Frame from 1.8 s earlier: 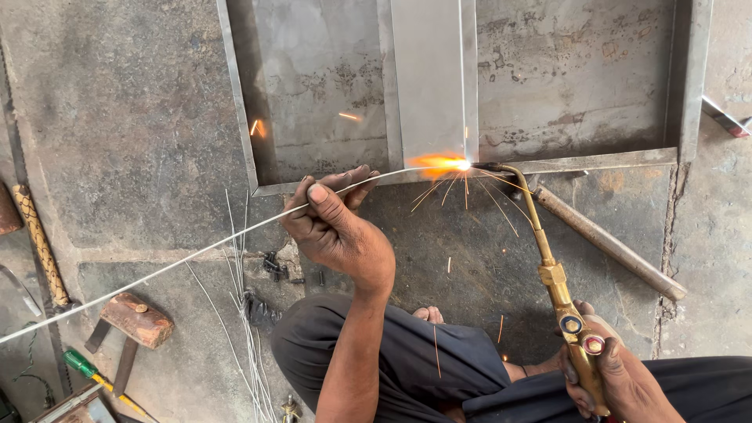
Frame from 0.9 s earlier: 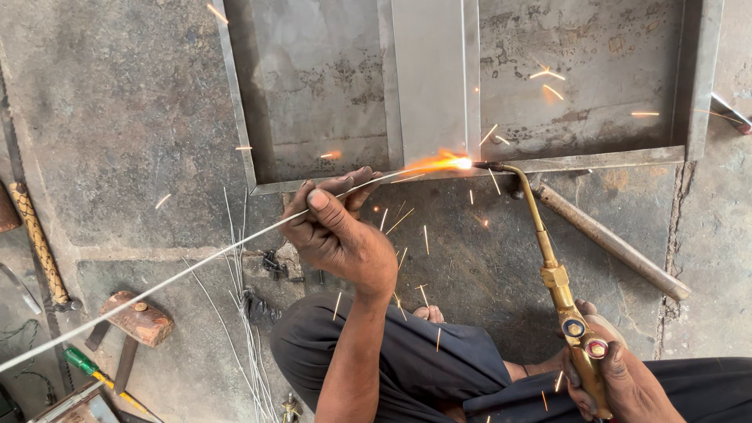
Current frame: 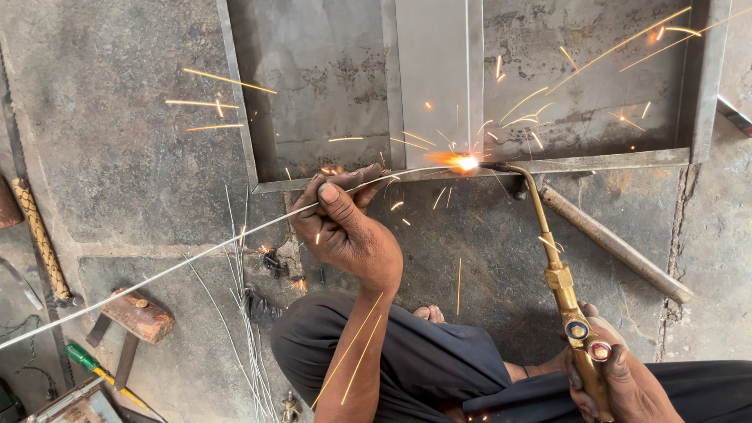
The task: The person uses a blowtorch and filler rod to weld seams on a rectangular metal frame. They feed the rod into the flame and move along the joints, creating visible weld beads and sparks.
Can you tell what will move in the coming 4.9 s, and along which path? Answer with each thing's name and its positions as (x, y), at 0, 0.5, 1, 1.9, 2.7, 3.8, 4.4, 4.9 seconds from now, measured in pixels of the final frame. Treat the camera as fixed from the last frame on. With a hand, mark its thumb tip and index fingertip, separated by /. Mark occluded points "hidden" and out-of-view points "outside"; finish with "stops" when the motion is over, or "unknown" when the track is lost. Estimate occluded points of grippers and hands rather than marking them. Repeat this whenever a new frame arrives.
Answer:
long thin filler rod: (223, 243) (226, 244) (230, 245) (229, 244) (229, 246) (237, 244) (239, 244) (228, 248)
left hand: (329, 189)/(326, 178) (327, 193)/(321, 181) (329, 195)/(325, 182) (330, 192)/(325, 180) (333, 193)/(325, 181) (338, 191)/(330, 179) stops

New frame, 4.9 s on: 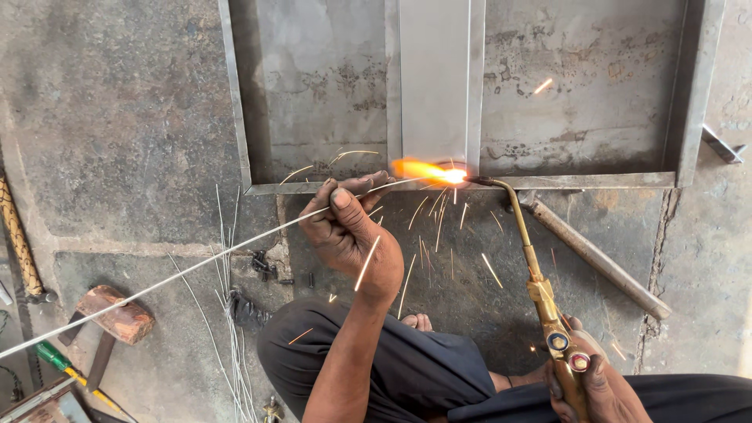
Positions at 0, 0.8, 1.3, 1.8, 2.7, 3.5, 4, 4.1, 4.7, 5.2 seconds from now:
brass welding torch: (545, 308) (544, 306) (543, 306) (545, 307) (545, 308) (545, 309) (543, 310) (543, 312) (715, 310) (530, 300)
long thin filler rod: (221, 254) (215, 255) (214, 256) (214, 257) (214, 258) (218, 259) (223, 258) (223, 259) (101, 287) (146, 257)
left hand: (342, 199)/(335, 185) (345, 197)/(340, 185) (346, 199)/(341, 186) (350, 197)/(343, 184) (350, 197)/(345, 182) (353, 198)/(348, 183) (354, 194)/(346, 181) (349, 191)/(341, 177) (175, 232)/(188, 216) (278, 225)/(270, 222)
right hand: (606, 356)/(565, 333) (600, 347)/(557, 332) (599, 349)/(567, 329) (601, 351)/(564, 333) (599, 343)/(553, 321) (597, 345)/(560, 333) (599, 351)/(564, 327) (601, 343)/(569, 325) outside/(661, 334) (573, 359)/(528, 339)

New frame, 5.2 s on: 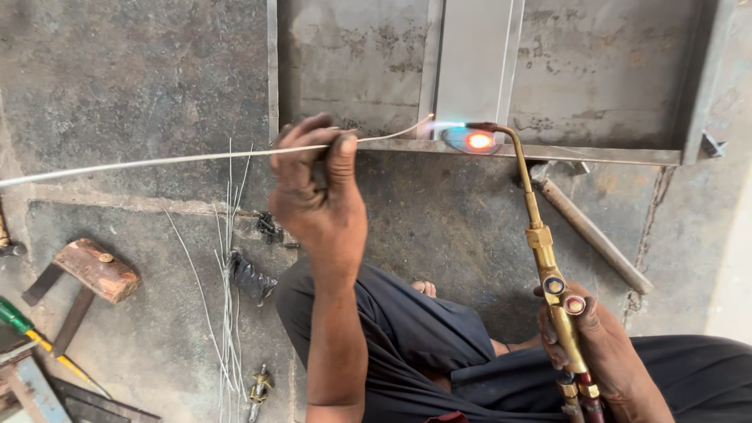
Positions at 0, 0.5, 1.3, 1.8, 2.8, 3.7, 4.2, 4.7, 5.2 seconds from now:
brass welding torch: (545, 256) (534, 267) (523, 259) stops
long thin filler rod: (217, 156) (230, 107) (227, 107) (228, 107) (231, 111) (221, 118) (219, 109) stops
left hand: (349, 142)/(338, 141) (377, 126)/(368, 134) (385, 125)/(379, 135) (390, 126)/(383, 140) (392, 129)/(384, 141) (391, 125)/(382, 135) stops
right hand: (587, 302)/(537, 295) (577, 307)/(536, 308) (569, 296)/(526, 311) (572, 298)/(529, 315) (572, 302)/(528, 309) (568, 297)/(523, 302) (570, 298)/(528, 307) (569, 298)/(525, 304) (566, 294)/(522, 298)

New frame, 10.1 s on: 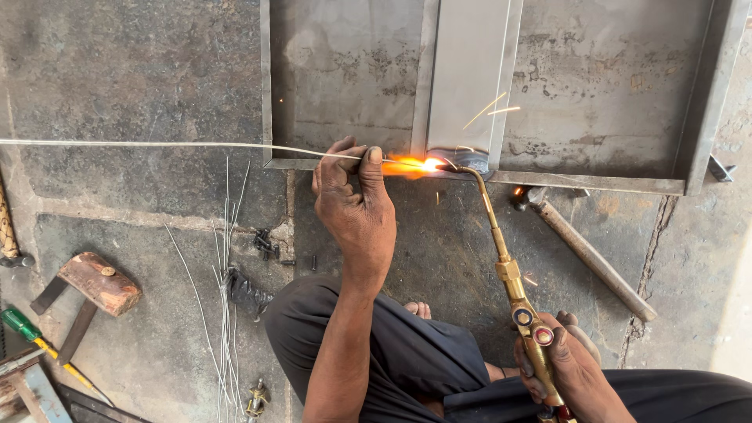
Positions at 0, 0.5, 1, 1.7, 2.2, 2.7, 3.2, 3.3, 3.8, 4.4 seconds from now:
brass welding torch: (513, 288) (514, 287) (512, 287) (512, 287) (510, 286) (576, 302) outside outside outside (395, 309)
long thin filler rod: (214, 145) (214, 140) (213, 144) (212, 141) (212, 140) (45, 334) outside outside outside (195, 394)
bundle of thin wire rods: (224, 301) (224, 301) (224, 301) (224, 301) (224, 301) (224, 301) (224, 301) (224, 301) (236, 299) (211, 370)
left hand: (379, 152)/(372, 156) (379, 152)/(373, 156) (380, 151)/(373, 156) (382, 152)/(372, 155) (380, 150)/(371, 155) (199, 233)/(197, 220) outside outside (222, 253)/(204, 248) (216, 329)/(211, 327)
right hand: (563, 322)/(516, 322) (561, 323)/(517, 327) (555, 321)/(513, 322) (559, 323)/(515, 326) (555, 318)/(512, 322) (632, 356)/(572, 328) outside outside outside (441, 388)/(429, 350)

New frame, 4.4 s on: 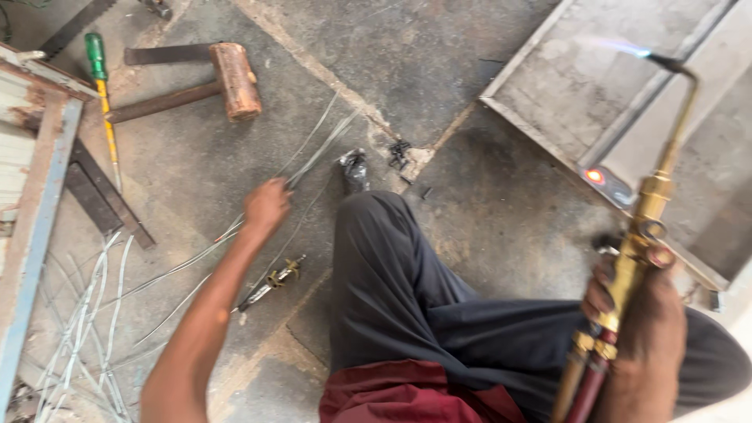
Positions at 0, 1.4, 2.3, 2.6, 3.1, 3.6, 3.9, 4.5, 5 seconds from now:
brass welding torch: (647, 211) (537, 194) (529, 187) (530, 188) (528, 186) (527, 188) stops
long thin filler rod: (229, 233) (481, 20) (473, 22) (474, 21) (475, 22) (472, 19) (458, 13) (457, 11) (454, 8)
bundle of thin wire rods: (241, 226) (289, 185) stops
left hand: (288, 191)/(282, 188) (471, 13)/(474, 2) (471, 19)/(473, 9) stops
right hand: (675, 263)/(624, 258) (560, 210)/(521, 221) (548, 200)/(516, 214) (548, 202)/(516, 217) (547, 198)/(515, 215) (548, 198)/(515, 217) (552, 200)/(515, 217) stops

